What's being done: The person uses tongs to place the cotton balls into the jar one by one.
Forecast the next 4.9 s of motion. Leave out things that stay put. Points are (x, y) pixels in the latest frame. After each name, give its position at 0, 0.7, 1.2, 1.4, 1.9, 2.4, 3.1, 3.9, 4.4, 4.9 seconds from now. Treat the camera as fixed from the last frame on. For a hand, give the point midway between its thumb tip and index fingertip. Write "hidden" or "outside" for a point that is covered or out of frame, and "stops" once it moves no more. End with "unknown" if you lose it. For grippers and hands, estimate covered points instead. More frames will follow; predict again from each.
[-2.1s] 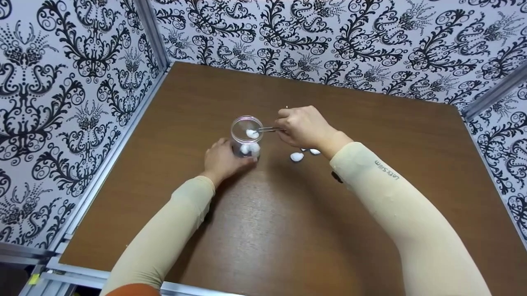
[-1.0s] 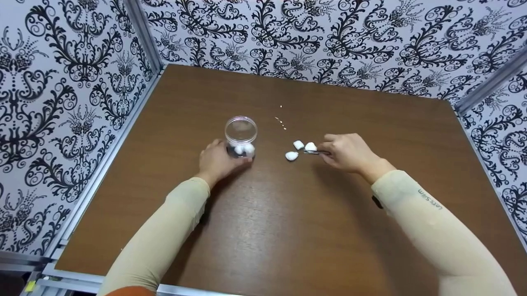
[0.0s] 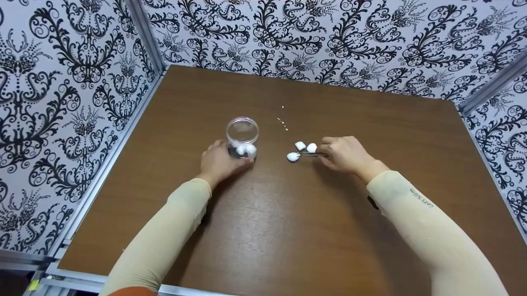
small metal tongs: (310, 155) (308, 155) (307, 155) (307, 155) (311, 153) (305, 140) (268, 123) (266, 130) (314, 130) (330, 147)
white cotton ball: (293, 156) (293, 156) (293, 156) (292, 157) (296, 155) (289, 142) (251, 125) (241, 139) stops
right hand: (322, 158) (318, 159) (316, 160) (316, 160) (320, 158) (314, 144) (277, 126) (279, 132) (321, 134) (340, 152)

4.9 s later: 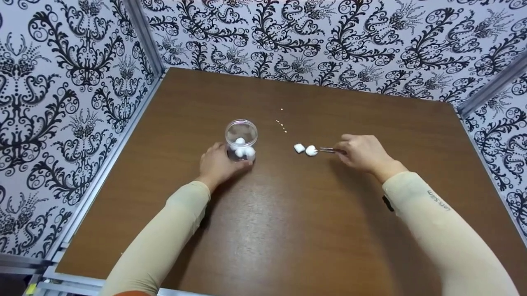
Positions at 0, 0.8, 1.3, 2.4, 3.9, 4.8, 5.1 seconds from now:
small metal tongs: (329, 150) (324, 151) (323, 151) (323, 151) (279, 124) (262, 130) (283, 128)
white cotton ball: (311, 150) (311, 150) (311, 150) (311, 150) (263, 125) hidden hidden
right hand: (339, 154) (333, 155) (332, 156) (331, 155) (289, 126) (274, 131) (291, 131)

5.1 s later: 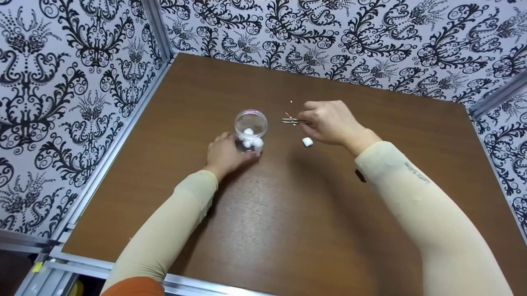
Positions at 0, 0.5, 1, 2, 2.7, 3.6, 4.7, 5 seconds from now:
small metal tongs: (295, 121) (330, 140) (326, 141) (320, 143) (320, 143) (319, 136) (272, 121) (273, 123)
squarish white cotton ball: (307, 141) (307, 141) (307, 141) (307, 141) (307, 142) (305, 136) (256, 124) hidden
right hand: (303, 124) (338, 144) (337, 145) (333, 147) (332, 148) (329, 139) (284, 123) (286, 125)

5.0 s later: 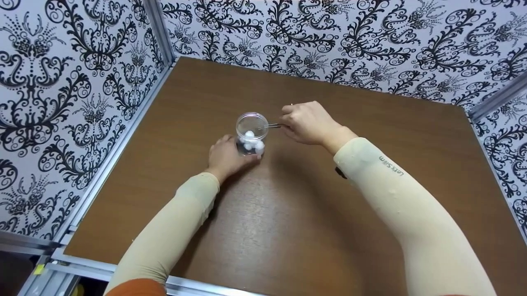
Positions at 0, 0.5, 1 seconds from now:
small metal tongs: (274, 126) (302, 130) (323, 154)
right hand: (287, 127) (311, 133) (330, 160)

